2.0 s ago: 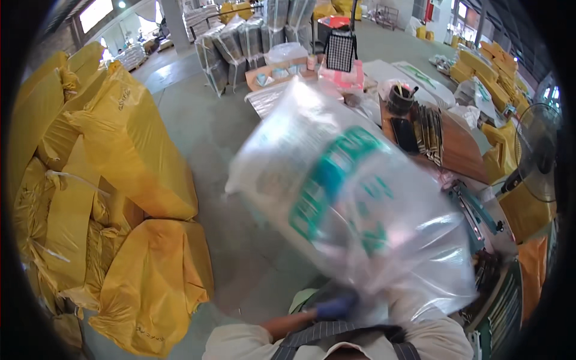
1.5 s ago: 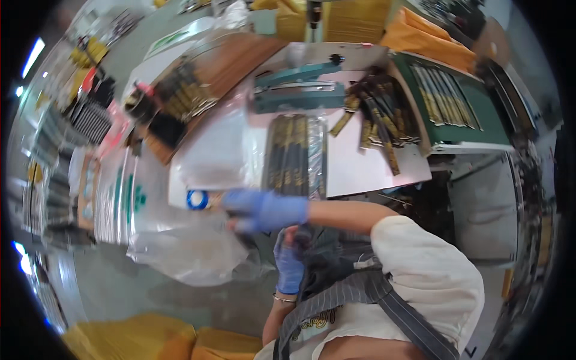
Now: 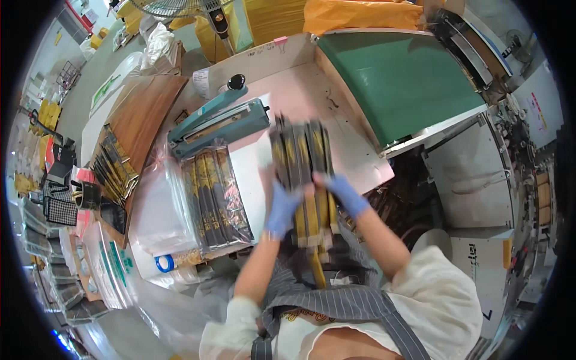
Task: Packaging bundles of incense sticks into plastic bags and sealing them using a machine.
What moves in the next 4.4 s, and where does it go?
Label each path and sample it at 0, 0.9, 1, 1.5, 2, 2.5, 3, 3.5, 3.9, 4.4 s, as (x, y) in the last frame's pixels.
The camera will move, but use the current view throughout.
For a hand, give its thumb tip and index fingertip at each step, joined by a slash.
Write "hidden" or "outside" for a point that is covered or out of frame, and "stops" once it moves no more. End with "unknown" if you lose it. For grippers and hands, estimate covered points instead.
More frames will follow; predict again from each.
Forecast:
bundle of black and gold incense packets: (304, 184) (290, 187) (287, 185) (286, 232) (252, 164) (259, 254) (266, 273) (264, 279) stops
clear plastic bag: (164, 207) (164, 207) (164, 207) (164, 207) (164, 207) (164, 207) (169, 211) (188, 219) (187, 205) (194, 196)
left hand: (319, 188)/(294, 165) (286, 173)/(259, 169) (284, 165)/(252, 159) (298, 227)/(284, 196) (227, 168)/(252, 128) (246, 219)/(273, 201) (168, 211)/(163, 210) (189, 231)/(185, 231) (212, 239)/(214, 236) (214, 218)/(211, 215)
right hand: (321, 175)/(316, 173) (304, 158)/(316, 148) (303, 154)/(319, 141) (299, 213)/(291, 197) (280, 208)/(269, 109) (244, 214)/(222, 178) (235, 220)/(238, 225) (228, 230)/(231, 234) (228, 232)/(232, 237) (220, 231)/(225, 235)

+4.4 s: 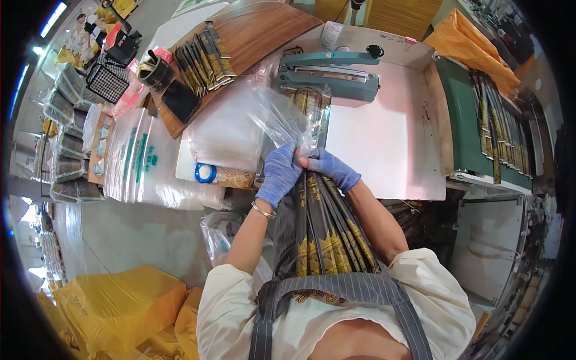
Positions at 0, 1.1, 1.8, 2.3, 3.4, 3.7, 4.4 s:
large clear plastic bag with green print: (225, 238) (225, 238) (225, 238) (225, 238) (225, 238) (225, 238) (229, 298)
sealed clear pack of incense sticks: (311, 117) (311, 117) (311, 117) (311, 117) hidden hidden (327, 232)
bundle of black and gold incense packets: (329, 225) (342, 229) (384, 133) (373, 141) (319, 135) (315, 146) (334, 205)
clear plastic bag: (284, 121) (314, 138) (370, 134) (363, 136) (318, 135) (314, 144) (340, 194)
left hand: (300, 148)/(296, 145) (315, 198)/(332, 185) (359, 94)/(362, 82) (385, 152)/(382, 125) (304, 125)/(281, 106) (303, 143)/(299, 134) (258, 297)/(254, 301)
right hand: (305, 162)/(301, 169) (343, 180)/(334, 180) (411, 151)/(413, 149) (391, 136)/(399, 120) (377, 66)/(376, 62) (333, 134)/(357, 120) (360, 211)/(355, 201)

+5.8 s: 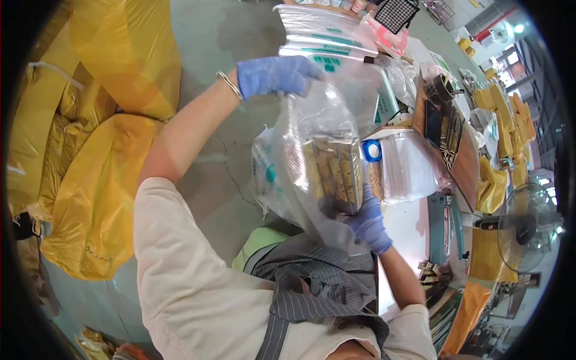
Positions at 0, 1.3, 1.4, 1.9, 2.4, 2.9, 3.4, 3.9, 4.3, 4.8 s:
large clear plastic bag with green print: (306, 162) (318, 151) (309, 145) (378, 162) (384, 152) stops
bundle of black and gold incense packets: (434, 283) (434, 283) (434, 283) (434, 283) (430, 284) (421, 277) (384, 294) (439, 273) (451, 284) (445, 279)
left hand: (308, 92)/(325, 81) (319, 73)/(331, 63) (304, 47)/(320, 39) (410, 172)/(432, 148) (435, 268)/(445, 250) (434, 281)/(439, 254) (382, 291)/(382, 280) (413, 268)/(439, 259) (439, 291)/(462, 260) (436, 289)/(452, 261)
right hand: (342, 206)/(353, 178) (340, 221)/(342, 212) (361, 191)/(367, 190) (400, 239)/(422, 227) (425, 298)/(433, 303) (436, 289)/(428, 295) (395, 302)/(397, 295) (433, 293)/(458, 287) (442, 296)/(467, 287) (443, 286)/(458, 277)

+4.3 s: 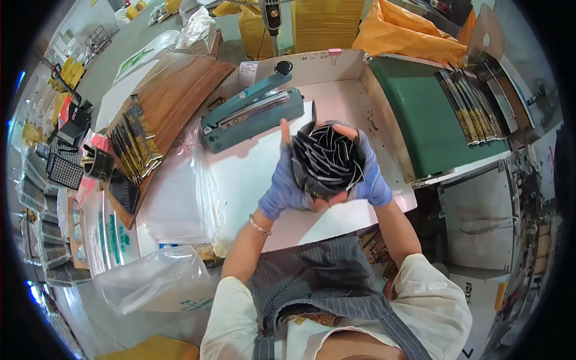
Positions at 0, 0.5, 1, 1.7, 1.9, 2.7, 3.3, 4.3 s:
bundle of black and gold incense packets: (326, 162) (320, 163) (274, 188) (292, 185) (290, 195) (301, 273) (300, 273) (289, 282)
clear plastic bag: (180, 193) (180, 193) (180, 193) (180, 193) (180, 193) (183, 208) (191, 219) (206, 205)
left hand: (329, 201)/(292, 118) (331, 190)/(294, 138) (247, 174)/(251, 169) (307, 229)/(276, 156) (312, 232)/(287, 167) (194, 203)/(190, 202) (204, 246)/(206, 243) (240, 231)/(236, 226)
right hand: (336, 208)/(340, 124) (322, 192)/(322, 130) (240, 169)/(244, 174) (298, 223)/(299, 142) (300, 233)/(308, 145) (279, 227)/(274, 229) (268, 228)/(264, 232) (243, 234)/(245, 239)

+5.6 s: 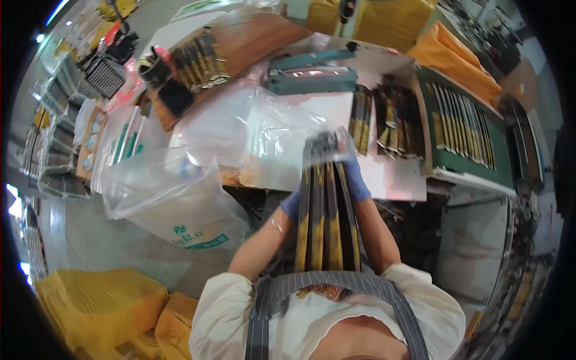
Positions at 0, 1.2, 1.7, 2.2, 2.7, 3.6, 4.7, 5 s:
teal heat sealer: (313, 74) (313, 74) (298, 72) (308, 79) (312, 72) stops
bundle of black and gold incense packets: (326, 205) (334, 124) (348, 125) (322, 124) (311, 130) (315, 127) stops
clear plastic bag: (292, 130) (332, 118) (345, 114) (321, 118) (310, 125) (315, 124) stops
bundle of black and gold incense packets: (389, 119) (389, 119) (389, 119) (389, 119) (389, 119) (395, 120) (359, 140) (381, 102)
clear plastic bag: (214, 126) (214, 126) (214, 126) (214, 126) (221, 125) (259, 111) (255, 118) (255, 118)
left hand: (321, 173)/(334, 176) (335, 115)/(322, 96) (341, 102)/(338, 101) (299, 143)/(296, 141) (226, 132)/(223, 129) (305, 135)/(307, 119) (379, 117)/(374, 110) (385, 121)/(376, 84)
right hand: (342, 135)/(327, 133) (349, 113)/(351, 97) (336, 30)/(340, 26) (352, 58)/(349, 55) (303, 123)/(309, 109) (387, 105)/(403, 100) (383, 114)/(374, 116) (400, 122)/(406, 90)

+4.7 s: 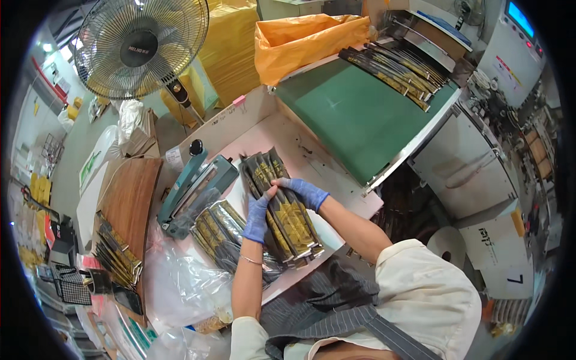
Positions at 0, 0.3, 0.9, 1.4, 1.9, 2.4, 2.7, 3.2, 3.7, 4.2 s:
teal heat sealer: (193, 191) (193, 191) (193, 191) (193, 191) (193, 191) (193, 191) (193, 191) (193, 191) (177, 207) (203, 192)
bundle of black and gold incense packets: (282, 209) (261, 177) (291, 261) (297, 314) (310, 311) (296, 295) (273, 251) (275, 247) (254, 222) (239, 231)
clear plastic bag: (184, 283) (184, 283) (184, 283) (190, 282) (209, 286) (315, 299) (290, 261) (288, 250) (236, 218) (223, 230)
left hand: (275, 187)/(268, 177) (271, 215)/(240, 173) (277, 268)/(278, 231) (201, 296)/(190, 292) (250, 315)/(242, 307) (289, 304)/(285, 286) (212, 244)/(205, 237) (274, 263)/(239, 241) (223, 207)/(220, 205) (234, 244)/(199, 241)
right hand: (277, 179)/(272, 184) (283, 211)/(269, 154) (263, 257)/(251, 217) (236, 306)/(236, 307) (248, 293)/(246, 295) (340, 293)/(331, 285) (315, 256)/(315, 241) (246, 253)/(254, 243) (163, 151)/(162, 143) (213, 144)/(211, 142)

